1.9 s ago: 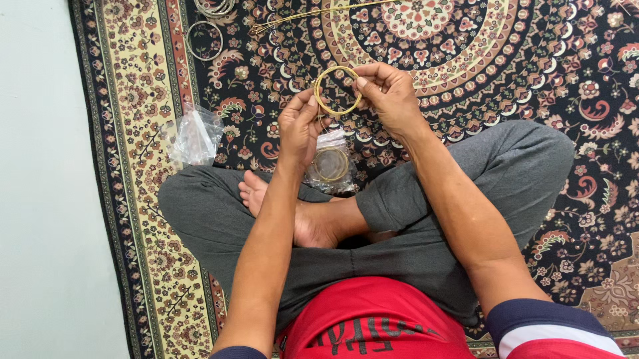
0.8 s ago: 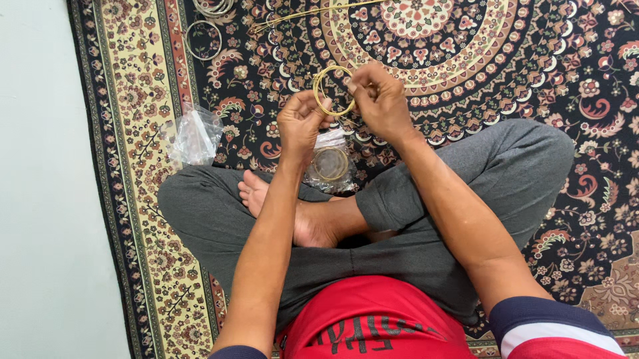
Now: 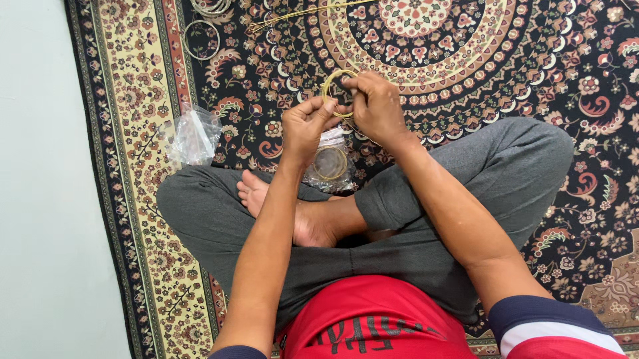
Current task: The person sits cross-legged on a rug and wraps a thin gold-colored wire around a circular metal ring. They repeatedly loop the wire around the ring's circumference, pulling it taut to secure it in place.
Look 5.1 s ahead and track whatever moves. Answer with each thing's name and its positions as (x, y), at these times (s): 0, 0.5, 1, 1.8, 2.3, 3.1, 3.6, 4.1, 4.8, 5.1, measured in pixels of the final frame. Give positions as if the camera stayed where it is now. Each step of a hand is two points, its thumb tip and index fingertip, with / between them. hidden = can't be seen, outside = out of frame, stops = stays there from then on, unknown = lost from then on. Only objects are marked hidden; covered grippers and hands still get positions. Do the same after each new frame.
coiled gold wire ring: (342, 93) (349, 97) (337, 103) (341, 104) (347, 96) (342, 96) (337, 103) (344, 108) (346, 114) (343, 117)
right hand: (358, 87)/(343, 86) (333, 106)/(332, 99) (359, 73)/(355, 82) (358, 73)/(361, 56) (356, 79)/(354, 76) (335, 100)/(334, 97) (341, 96)/(341, 103) (349, 87)/(342, 76) (354, 84)/(362, 71) (351, 92)/(349, 85)

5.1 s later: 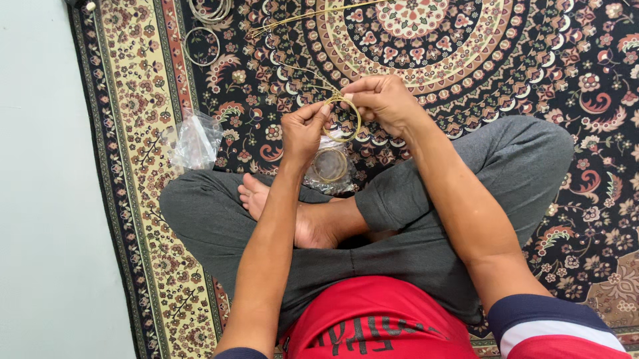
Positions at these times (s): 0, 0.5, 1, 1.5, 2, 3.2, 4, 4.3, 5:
coiled gold wire ring: (340, 119) (329, 126) (312, 117) (318, 115) (308, 109) (310, 104) (321, 111) stops
left hand: (327, 107)/(327, 102) (323, 107)/(327, 107) (304, 102)/(310, 103) (312, 103)/(318, 106) (291, 100)/(296, 99) (292, 99)/(295, 98) (307, 102)/(311, 101) (309, 96)/(320, 100) (306, 96)/(317, 103)
right hand: (347, 94)/(345, 87) (334, 117)/(334, 111) (328, 114)/(324, 107) (328, 116)/(330, 117) (337, 98)/(341, 100) (340, 99)/(353, 87) (335, 101)/(335, 95) (331, 105)/(331, 98) (343, 93)/(346, 81)

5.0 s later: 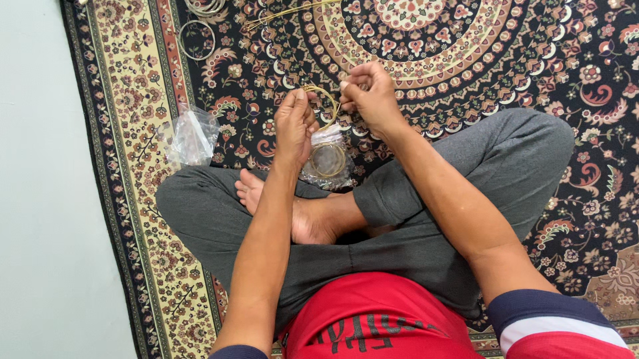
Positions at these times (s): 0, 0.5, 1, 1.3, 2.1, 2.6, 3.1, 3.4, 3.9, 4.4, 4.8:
coiled gold wire ring: (318, 108) (319, 109) (323, 112) (326, 113) (328, 120) (326, 119) (311, 109) (311, 109) (317, 114) (310, 111) (305, 107)
left hand: (303, 91)/(314, 98) (303, 91)/(315, 100) (309, 93)/(321, 102) (312, 94)/(324, 104) (320, 96)/(329, 109) (318, 95)/(326, 108) (292, 92)/(305, 100) (291, 91)/(303, 97) (304, 93)/(314, 103) (293, 91)/(304, 101) (286, 91)/(299, 97)
right hand: (341, 87)/(344, 76) (342, 73)/(346, 61) (329, 94)/(318, 93) (326, 94)/(319, 91) (330, 100)/(333, 99) (328, 119)/(332, 118) (332, 112)/(330, 115) (332, 114)/(332, 116) (320, 115)/(317, 115) (331, 100)/(319, 96) (320, 120)/(320, 106)

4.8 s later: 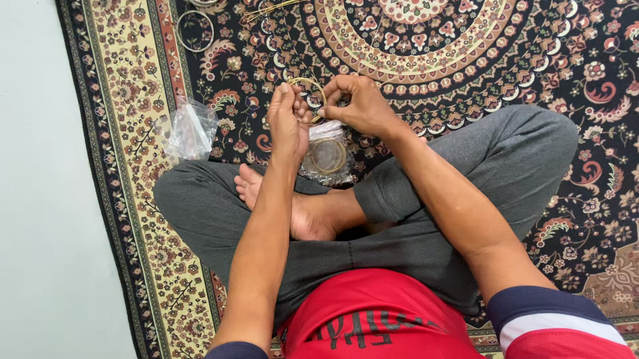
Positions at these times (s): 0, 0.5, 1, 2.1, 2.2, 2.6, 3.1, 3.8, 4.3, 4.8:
coiled gold wire ring: (306, 100) (298, 97) (297, 97) (311, 98) (312, 99) (316, 102) (315, 104) (311, 107) (317, 109) (317, 109)
left hand: (286, 83)/(299, 89) (275, 85)/(287, 87) (277, 87)/(287, 89) (294, 85)/(306, 84) (295, 85)/(307, 84) (299, 87)/(311, 88) (298, 87)/(312, 89) (296, 88)/(310, 90) (306, 89)/(316, 96) (306, 89)/(314, 94)
right hand: (321, 113)/(322, 98) (336, 109)/(329, 91) (319, 105)/(321, 76) (329, 109)/(329, 104) (327, 108)/(329, 105) (331, 113)/(331, 107) (336, 107)/(341, 100) (324, 106)/(328, 99) (323, 105)/(332, 98) (332, 108)/(322, 99)

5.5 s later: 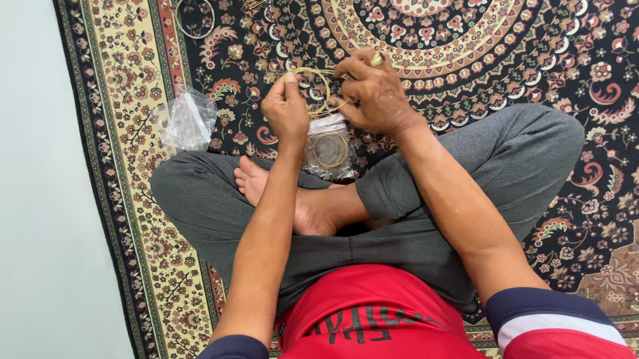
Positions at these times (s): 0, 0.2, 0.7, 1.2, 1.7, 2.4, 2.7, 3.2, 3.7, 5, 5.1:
coiled gold wire ring: (309, 91) (302, 82) (292, 73) (305, 72) (314, 63) (316, 83) (326, 92) (318, 100) (318, 99) (299, 80) (301, 79)
left hand: (290, 76)/(303, 80) (281, 77)/(293, 72) (273, 76)/(280, 68) (286, 74)/(294, 66) (305, 77)/(301, 74) (294, 75)/(300, 69) (307, 78)/(315, 72) (312, 81)/(316, 82) (310, 79)/(315, 81) (278, 77)/(280, 73) (280, 78)/(281, 75)
right hand: (331, 100)/(357, 103) (343, 95)/(363, 96) (359, 74)/(377, 77) (320, 102)/(325, 101) (341, 80)/(337, 83) (347, 86)/(343, 90) (335, 89)/(338, 91) (339, 83)/(335, 77) (336, 101)/(335, 108) (341, 72)/(347, 68) (325, 98)/(332, 75)

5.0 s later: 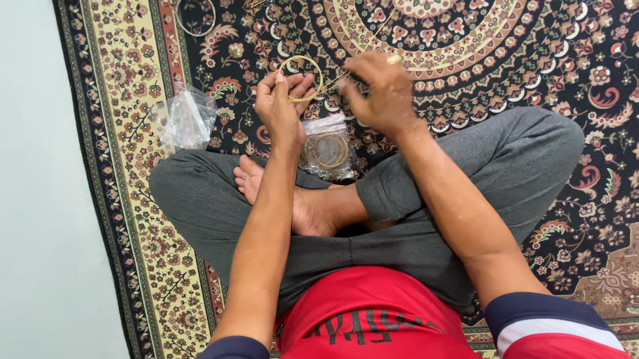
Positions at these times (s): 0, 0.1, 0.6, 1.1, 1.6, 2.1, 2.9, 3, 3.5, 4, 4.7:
coiled gold wire ring: (300, 79) (302, 78) (309, 81) (315, 83) (313, 77) (341, 67) (333, 87) (335, 85) (328, 88) (329, 86) (342, 89)
left hand: (279, 75)/(281, 72) (281, 77)/(281, 74) (289, 77)/(290, 74) (296, 79)/(298, 76) (300, 78)/(296, 60) (326, 80)/(331, 78) (327, 85)/(323, 71) (322, 81)/(324, 79) (312, 79)/(313, 66) (314, 79)/(316, 67) (326, 82)/(329, 77)
right hand: (343, 71)/(348, 68) (326, 97)/(334, 74) (333, 92)/(340, 95) (335, 93)/(335, 85) (347, 84)/(342, 78) (357, 59)/(357, 50) (351, 67)/(347, 68) (353, 64)/(349, 65) (349, 77)/(346, 76) (348, 69)/(348, 76) (356, 67)/(360, 55)

